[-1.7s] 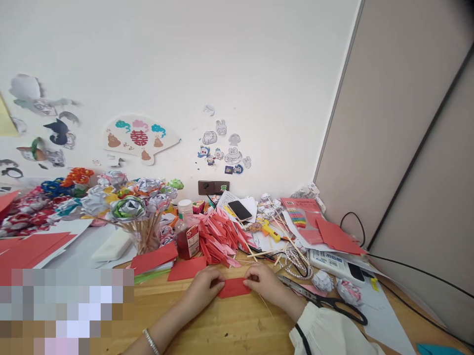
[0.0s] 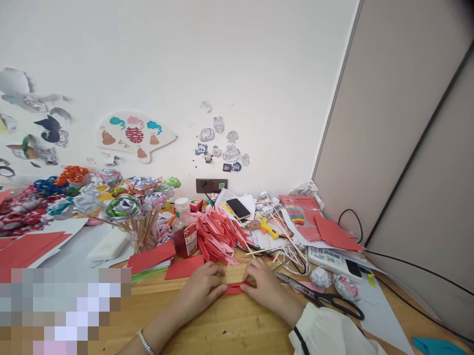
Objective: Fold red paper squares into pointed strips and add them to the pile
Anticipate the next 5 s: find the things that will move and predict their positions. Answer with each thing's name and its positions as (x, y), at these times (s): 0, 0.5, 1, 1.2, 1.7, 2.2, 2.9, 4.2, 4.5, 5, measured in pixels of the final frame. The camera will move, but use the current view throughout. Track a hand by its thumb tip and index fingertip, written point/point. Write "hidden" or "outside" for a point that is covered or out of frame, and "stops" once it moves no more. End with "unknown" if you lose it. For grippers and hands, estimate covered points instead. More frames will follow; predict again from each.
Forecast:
red paper piece: (234, 289) (231, 291) (229, 284) (230, 288) (232, 284) (232, 280) (230, 277) (218, 273) (217, 274) (235, 239)
left hand: (225, 285)/(227, 289) (222, 291)/(223, 287) (228, 287)/(233, 284) (229, 282)/(227, 288) (233, 282)/(231, 281) (229, 277)/(229, 281) (227, 270)/(223, 276) (213, 256)/(210, 266) (211, 257)/(210, 266) (177, 246)/(175, 247)
right hand: (242, 286)/(245, 283) (237, 289)/(239, 286) (238, 285)/(233, 288) (236, 286)/(232, 289) (236, 283)/(233, 277) (237, 280)/(235, 279) (234, 284)/(236, 281) (226, 281)/(228, 298) (226, 281)/(231, 298) (239, 246)/(243, 260)

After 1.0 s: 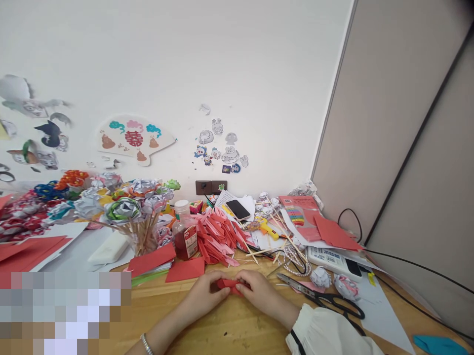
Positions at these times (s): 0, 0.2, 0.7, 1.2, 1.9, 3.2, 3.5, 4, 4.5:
red paper piece: (230, 285) (230, 289) (233, 285) (232, 281) (231, 278) (218, 275) (217, 275) (235, 240) hidden
left hand: (229, 288)/(234, 285) (229, 283)/(228, 290) (233, 283)/(231, 282) (230, 278)/(229, 283) (227, 271)/(223, 277) (213, 258)/(210, 268) (211, 258)/(210, 267) (177, 248)/(175, 249) (151, 264)/(159, 266)
right hand: (238, 286)/(234, 289) (237, 287)/(232, 290) (236, 284)/(233, 278) (237, 281)/(235, 281) (234, 285)/(236, 283) (226, 282)/(229, 299) (227, 283)/(232, 299) (239, 247)/(243, 261) (236, 260)/(239, 271)

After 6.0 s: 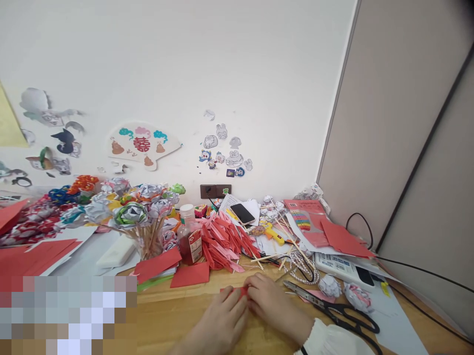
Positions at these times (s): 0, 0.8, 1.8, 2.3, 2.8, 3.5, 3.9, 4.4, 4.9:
red paper piece: (244, 291) (238, 286) (239, 286) (239, 286) (241, 286) (242, 288) (241, 289) (239, 300) (235, 292)
left hand: (245, 317)/(246, 312) (236, 315)/(243, 295) (236, 318)/(245, 292) (237, 317)/(245, 291) (237, 318)/(245, 290) (234, 319)/(231, 286) (229, 293)/(235, 279) (241, 297)/(242, 300) (234, 314)/(238, 319)
right hand: (247, 301)/(245, 299) (252, 284)/(249, 290) (253, 281)/(250, 287) (251, 280)/(248, 286) (248, 285)/(248, 285) (258, 295)/(256, 283) (250, 297)/(250, 285) (245, 297)/(242, 295) (244, 311)/(245, 310)

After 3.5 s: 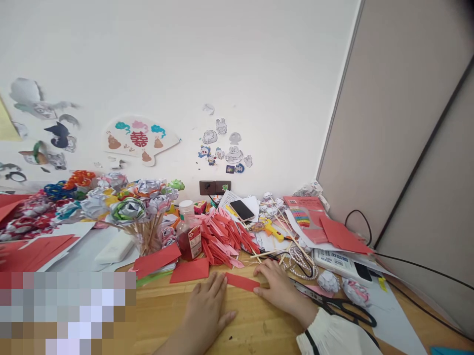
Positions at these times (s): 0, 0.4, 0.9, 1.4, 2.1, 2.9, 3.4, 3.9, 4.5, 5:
red paper piece: (241, 283) (241, 284) (239, 295) (235, 287) (236, 284) (237, 281) (238, 285) (233, 288) (241, 294) (243, 301)
left hand: (233, 313)/(230, 281) (229, 288)/(235, 275) (240, 292)/(242, 295) (233, 309)/(237, 313) (231, 300)/(233, 303) (233, 298)/(234, 301) (231, 298)/(234, 300) (221, 281)/(229, 273) (227, 331)/(245, 307) (236, 306)/(242, 312)
right hand: (258, 291)/(256, 278) (249, 292)/(249, 280) (244, 292)/(241, 290) (243, 305)/(244, 305) (238, 301)/(240, 296) (239, 307)/(235, 311) (248, 295)/(249, 303) (244, 324)/(238, 322) (258, 290)/(253, 280) (252, 297)/(248, 287)

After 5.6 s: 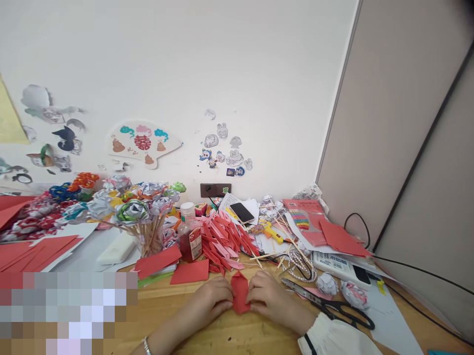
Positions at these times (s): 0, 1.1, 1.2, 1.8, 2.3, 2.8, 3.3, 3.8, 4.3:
left hand: (237, 302)/(237, 310) (233, 300)/(235, 305) (234, 299)/(235, 304) (239, 299)/(234, 303) (238, 301)/(234, 303) (228, 282)/(231, 282) (230, 292)/(236, 292) (231, 292)/(230, 300) (230, 285)/(230, 293)
right hand: (247, 306)/(244, 306) (244, 299)/(246, 301) (244, 298)/(246, 301) (243, 308)/(242, 312) (253, 298)/(252, 304) (247, 324)/(244, 322) (248, 310)/(253, 301) (253, 295)/(255, 295) (252, 287)/(254, 292)

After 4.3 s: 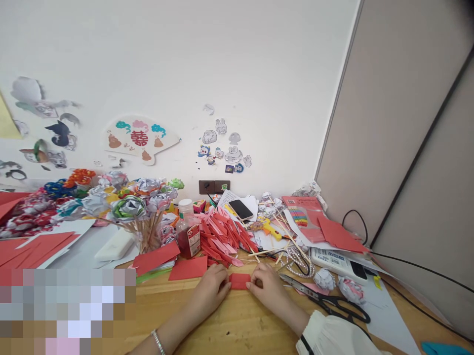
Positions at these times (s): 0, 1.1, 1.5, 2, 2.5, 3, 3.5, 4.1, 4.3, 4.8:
red paper piece: (240, 282) (239, 281) (247, 295) (242, 294) (241, 288) (239, 288) (239, 286) stops
left hand: (229, 281)/(229, 288) (225, 286)/(228, 278) (242, 323)/(242, 316) (231, 293)/(239, 296) (230, 289)/(229, 295) (228, 290)/(227, 295) (227, 289)/(228, 294) (225, 286)/(226, 290) (224, 288)/(225, 291) (231, 289)/(234, 292)
right hand: (250, 283)/(252, 288) (259, 287)/(250, 290) (250, 294)/(243, 280) (250, 293)/(254, 289) (252, 288)/(253, 288) (250, 288)/(252, 292) (253, 287)/(252, 289) (242, 290)/(243, 286) (254, 290)/(247, 294) (254, 293)/(244, 289)

